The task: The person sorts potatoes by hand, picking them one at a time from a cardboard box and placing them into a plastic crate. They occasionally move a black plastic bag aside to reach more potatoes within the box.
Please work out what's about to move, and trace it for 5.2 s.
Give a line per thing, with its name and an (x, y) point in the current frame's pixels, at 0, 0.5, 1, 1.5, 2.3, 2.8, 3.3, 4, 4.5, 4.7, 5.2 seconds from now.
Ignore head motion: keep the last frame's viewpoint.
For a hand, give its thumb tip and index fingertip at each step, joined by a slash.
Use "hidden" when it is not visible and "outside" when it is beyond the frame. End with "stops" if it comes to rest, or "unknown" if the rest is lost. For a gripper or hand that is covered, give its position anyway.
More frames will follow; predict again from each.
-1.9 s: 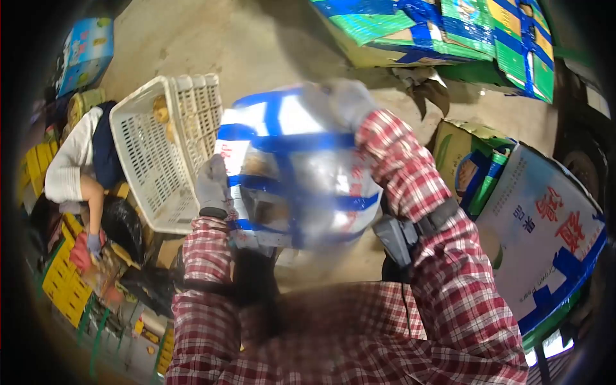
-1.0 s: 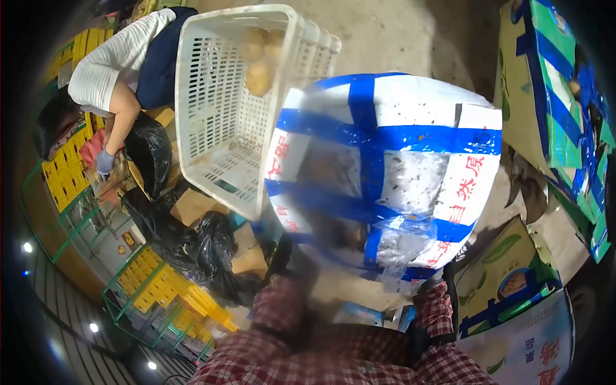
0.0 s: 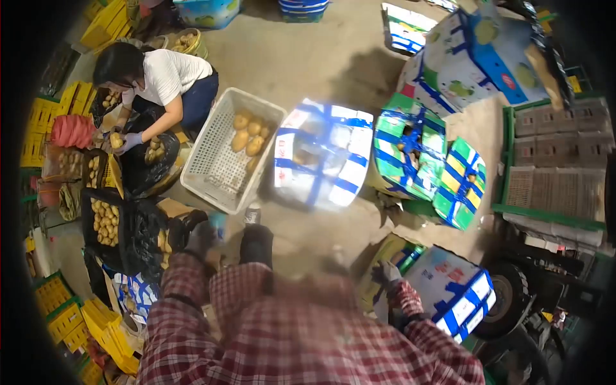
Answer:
left hand: (220, 225)/(222, 225) (262, 358)/(264, 356) outside outside (200, 383)/(202, 380) (167, 374)/(169, 372) (175, 369)/(173, 369) (82, 322)/(84, 321) (92, 320)/(94, 320) (70, 292)/(71, 292) (61, 270)/(62, 269)
right hand: (374, 261)/(371, 260) (404, 238)/(401, 244) (234, 289)/(238, 284) (206, 296)/(212, 291) (127, 307)/(130, 308) (116, 301)/(121, 300) (102, 281)/(105, 281) (76, 234)/(76, 235) (75, 216)/(78, 217) (74, 209)/(76, 210) (39, 226)/(38, 222)

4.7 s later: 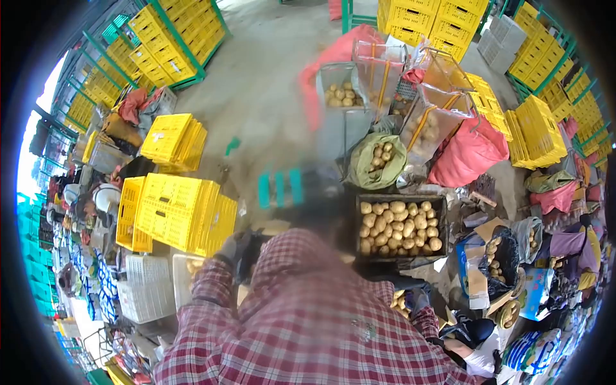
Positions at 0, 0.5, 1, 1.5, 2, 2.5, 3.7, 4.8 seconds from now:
large yellow potato: hidden hidden hidden hidden hidden hidden (297, 261) (282, 259)
left hand: (248, 239)/(249, 236) (270, 162)/(272, 164) (238, 188)/(240, 190) (267, 286)/(269, 285) (287, 237)/(286, 245) (316, 255)/(317, 259) (299, 262)/(305, 273) (289, 263)/(287, 265)
right hand: (410, 287)/(407, 287) (366, 117)/(371, 111) (344, 111)/(346, 112) (313, 88)/(324, 94) (234, 116)/(239, 116) (217, 199)/(219, 199) (295, 266)/(297, 271) (280, 255)/(280, 267)

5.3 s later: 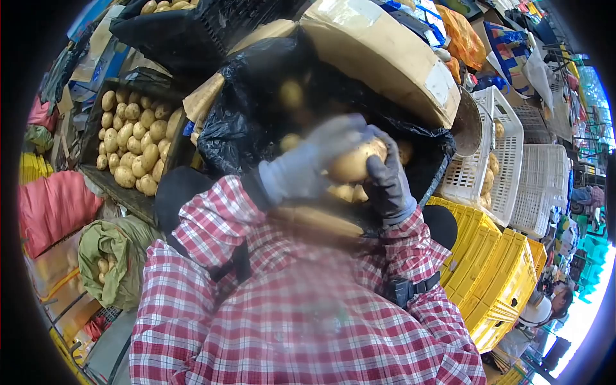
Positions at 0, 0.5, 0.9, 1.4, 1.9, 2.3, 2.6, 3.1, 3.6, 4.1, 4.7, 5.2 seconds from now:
large yellow potato: (356, 159) (357, 149) (512, 150) hidden hidden hidden hidden hidden hidden hidden hidden hidden
large yellow potato: hidden hidden hidden hidden hidden (342, 115) (481, 122) hidden hidden hidden hidden hidden
yellow potato: (291, 93) (291, 93) (291, 93) (291, 93) (291, 93) (291, 93) (291, 93) (291, 93) (291, 89) (525, 143) hidden hidden
yellow potato: hidden hidden hidden hidden hidden hidden hidden hidden hidden (284, 116) (302, 140) (397, 94)
left hand: (347, 177)/(360, 125) (339, 136)/(352, 122) (285, 72)/(299, 68) (249, 49)/(264, 48) (214, 63)/(234, 55) (223, 60)/(241, 53) (228, 59)/(247, 52) (214, 54)/(232, 43) (210, 55)/(228, 46) (213, 56)/(230, 45) (218, 54)/(233, 46) (247, 53)/(260, 48)
right hand: (365, 161)/(377, 129) (360, 168)/(376, 131) (517, 152)/(508, 140) (341, 125)/(336, 113) (326, 132)/(325, 117) (342, 110)/(343, 91) (508, 127)/(485, 109) (304, 101)/(319, 75) (299, 77)/(292, 76) (505, 112)/(492, 90) (323, 157)/(312, 131) (421, 122)/(438, 89)

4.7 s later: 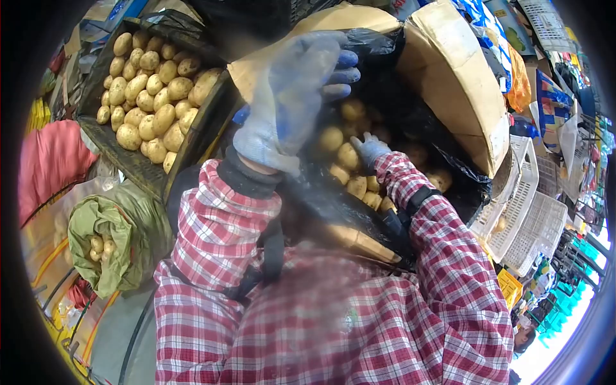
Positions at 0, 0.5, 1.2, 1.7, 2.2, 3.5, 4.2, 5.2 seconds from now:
yellow potato: (350, 155) (493, 191) hidden hidden hidden hidden hidden hidden
left hand: (332, 46)/(344, 40) (364, 62)/(370, 56) (377, 71)/(382, 68) (335, 57)/(360, 58) (368, 75)/(377, 65) (388, 113)/(408, 96) (374, 91)/(372, 83) (391, 99)/(382, 100)
right hand: (358, 171)/(352, 139) (474, 187)/(498, 160) (373, 161)/(377, 146) (381, 173)/(379, 154) (393, 176)/(397, 153) (453, 139)/(437, 144) (525, 218)/(526, 207) (409, 129)/(407, 113)

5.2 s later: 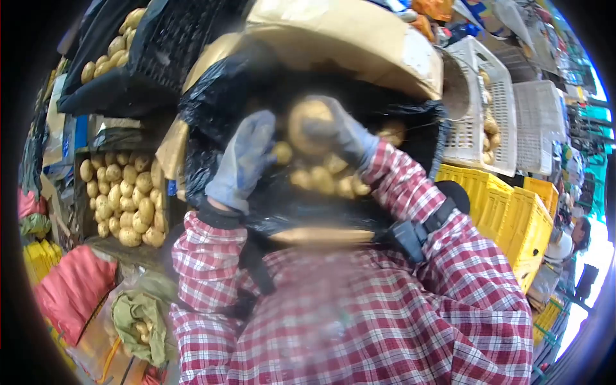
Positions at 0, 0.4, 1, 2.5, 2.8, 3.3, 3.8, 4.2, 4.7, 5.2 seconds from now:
large oval potato: (311, 126) (294, 135) (262, 111) (245, 118) (234, 124) (278, 114) (485, 87) hidden hidden hidden
left hand: (263, 116)/(272, 114) (285, 123)/(305, 110) (234, 105)/(257, 94) (227, 103)/(237, 100) (214, 107)/(227, 104) (248, 87)/(283, 92) (252, 101)/(261, 88) (202, 106)/(215, 90) (191, 122)/(206, 107) (232, 132)/(239, 118)
right hand: (304, 123)/(308, 104) (289, 164)/(316, 98) (497, 133)/(500, 119) (479, 87)/(480, 84) (482, 83)/(482, 79) (360, 111)/(332, 56) (475, 84)/(489, 68) (323, 135)/(318, 113) (317, 166)/(314, 146) (320, 160)/(310, 123)

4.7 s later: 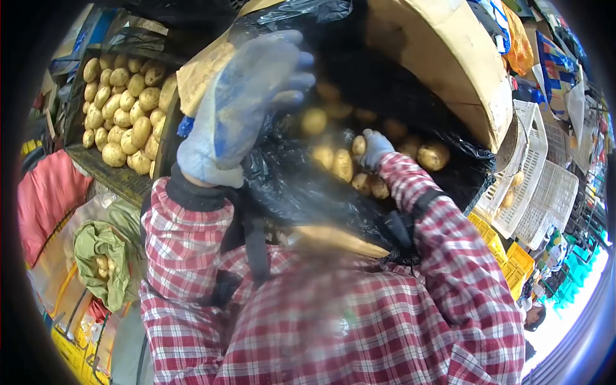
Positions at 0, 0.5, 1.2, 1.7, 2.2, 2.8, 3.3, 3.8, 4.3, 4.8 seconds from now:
black plastic liner bag: (356, 140) (356, 140) (356, 140) (356, 140) (356, 140) (350, 173) (354, 138) stops
open brown cardboard box: (356, 123) (356, 123) (356, 123) (356, 123) (356, 123) (351, 142) (355, 127) stops
blemished yellow potato: hidden (415, 167) (532, 194) (552, 180) hidden hidden hidden hidden hidden hidden
large round potato: hidden hidden hidden hidden hidden hidden hidden (419, 176) (365, 165) (107, 71)
left hand: (268, 53)/(292, 41) (325, 99)/(332, 79) (364, 136)/(368, 119) (316, 125)/(320, 91) (293, 101)/(305, 54) (296, 98)/(305, 68) (301, 83)/(302, 65) (389, 191)/(409, 129) (344, 159)/(357, 99) (97, 120)/(119, 55)
right hand: (359, 159)/(364, 135) (422, 197)/(414, 134) (505, 205)/(521, 194) (542, 183)/(560, 178) (369, 122)/(378, 122) (489, 96)/(467, 69) (377, 92)/(390, 73) (425, 207)/(422, 129) (372, 211)/(391, 127) (385, 96)/(391, 78)

